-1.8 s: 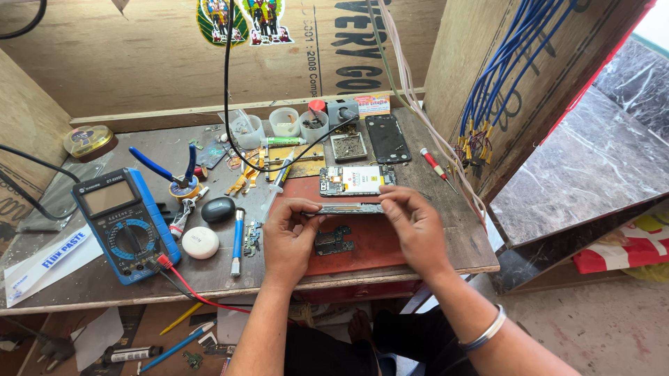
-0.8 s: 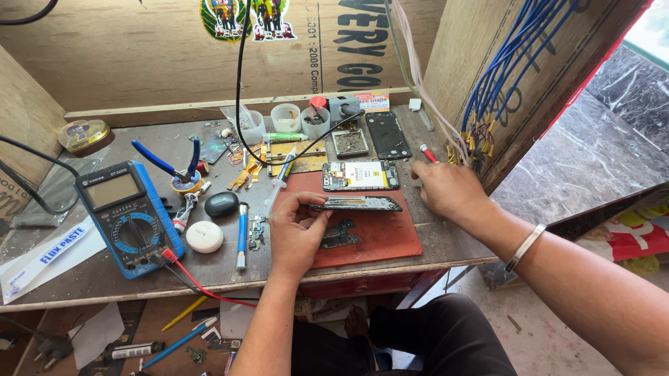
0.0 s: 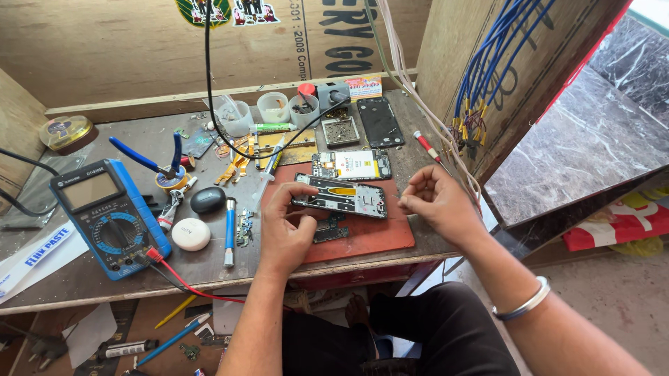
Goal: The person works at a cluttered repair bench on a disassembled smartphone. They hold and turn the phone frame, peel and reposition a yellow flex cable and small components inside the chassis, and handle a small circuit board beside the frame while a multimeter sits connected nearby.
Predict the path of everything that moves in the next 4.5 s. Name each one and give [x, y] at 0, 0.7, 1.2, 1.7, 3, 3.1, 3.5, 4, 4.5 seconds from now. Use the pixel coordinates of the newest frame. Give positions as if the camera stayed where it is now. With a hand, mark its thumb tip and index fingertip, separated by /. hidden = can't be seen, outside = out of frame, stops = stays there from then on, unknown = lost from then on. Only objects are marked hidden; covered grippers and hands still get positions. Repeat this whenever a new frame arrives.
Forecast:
smartphone frame with yellow flex cable: [341, 196] [336, 198] [344, 206] [344, 211] [359, 228] [356, 228] [348, 227] stops
small thin metal blade: [402, 196] [384, 213] [391, 212] [393, 213] [392, 212] [392, 212] [395, 209] [395, 218] [391, 218]
left hand: [309, 215]/[314, 194] [317, 205]/[288, 163] [342, 232]/[305, 166] [345, 243]/[305, 175] [383, 277]/[340, 214] [387, 266]/[335, 210] [359, 244]/[319, 210] stops
right hand: [404, 199]/[411, 185] [390, 217]/[389, 206] [395, 215]/[396, 204] [396, 214]/[399, 203] [396, 212]/[397, 199] [396, 212]/[398, 200] [398, 211]/[405, 202] [398, 218]/[402, 210] [396, 220]/[399, 217]

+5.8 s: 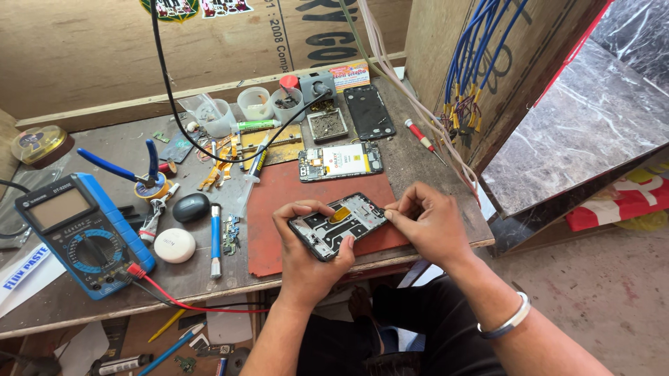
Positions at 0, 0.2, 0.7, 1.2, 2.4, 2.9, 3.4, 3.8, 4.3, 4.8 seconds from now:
small thin metal blade: [384, 211] [388, 215] [384, 210] [385, 215] [387, 216] [385, 214] [396, 201] [393, 216] stops
right hand: [389, 212]/[406, 216] [393, 215]/[411, 218] [389, 210]/[403, 210] [388, 216]/[402, 214] [390, 216]/[400, 210] [389, 213]/[400, 204] [401, 202]/[410, 198] [398, 216]/[406, 214] [397, 225]/[400, 220] [396, 224]/[412, 226]

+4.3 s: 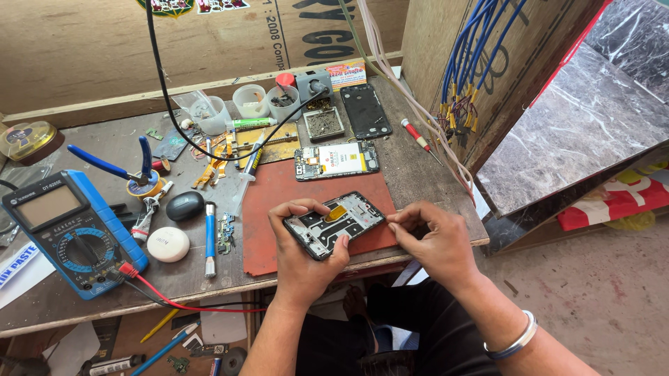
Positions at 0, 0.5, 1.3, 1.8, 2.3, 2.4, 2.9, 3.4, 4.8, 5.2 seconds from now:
right hand: [393, 224]/[396, 219] [392, 223]/[408, 225] [391, 224]/[408, 224] [395, 218]/[410, 218] [394, 220]/[407, 221] [394, 220]/[407, 221] [394, 219]/[407, 221] [392, 217]/[406, 220] [394, 215]/[403, 218] [393, 217]/[397, 215]

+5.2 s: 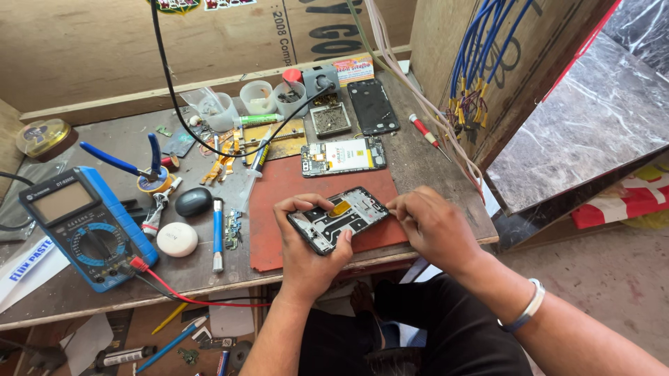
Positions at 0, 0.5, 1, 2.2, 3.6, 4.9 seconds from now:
right hand: [400, 214]/[404, 212] [401, 215]/[406, 212] [401, 214]/[403, 212] [398, 209]/[399, 202] stops

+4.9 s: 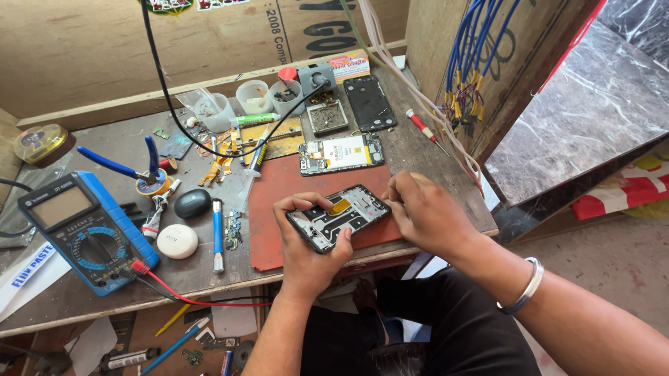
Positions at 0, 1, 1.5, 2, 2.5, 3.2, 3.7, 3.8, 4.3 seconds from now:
small thin metal blade: [385, 201] [384, 200] [376, 195] [381, 198] [377, 196] [377, 194] [371, 190] stops
right hand: [396, 205]/[400, 195] [389, 203]/[394, 191] [384, 197]/[389, 183] [385, 201]/[388, 184] [382, 197]/[386, 181] [381, 196]/[383, 180] [380, 194]/[380, 177] [379, 193]/[381, 177] [377, 189]/[383, 172]

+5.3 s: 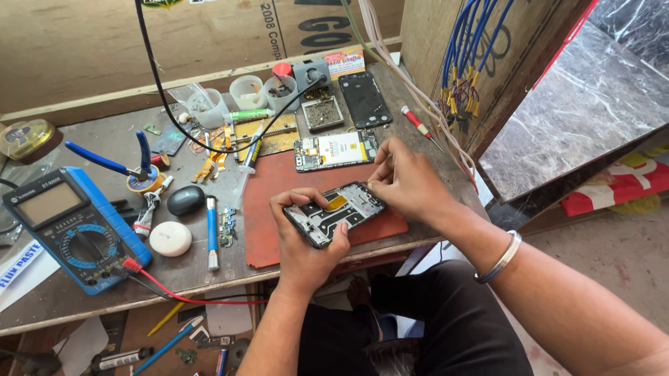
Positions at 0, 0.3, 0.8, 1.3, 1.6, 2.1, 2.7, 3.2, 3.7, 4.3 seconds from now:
small thin metal blade: [368, 185] [369, 186] [374, 190] [378, 193] [380, 196] [377, 194] [381, 201] [383, 201] [378, 196] [372, 192]
right hand: [372, 183]/[382, 162] [373, 185]/[385, 161] [376, 189]/[385, 164] [381, 192]/[391, 168] [380, 196]/[389, 172] [380, 194]/[385, 172] [385, 202]/[385, 184] [387, 202]/[387, 186] [382, 199]/[385, 183] [374, 192]/[379, 174]

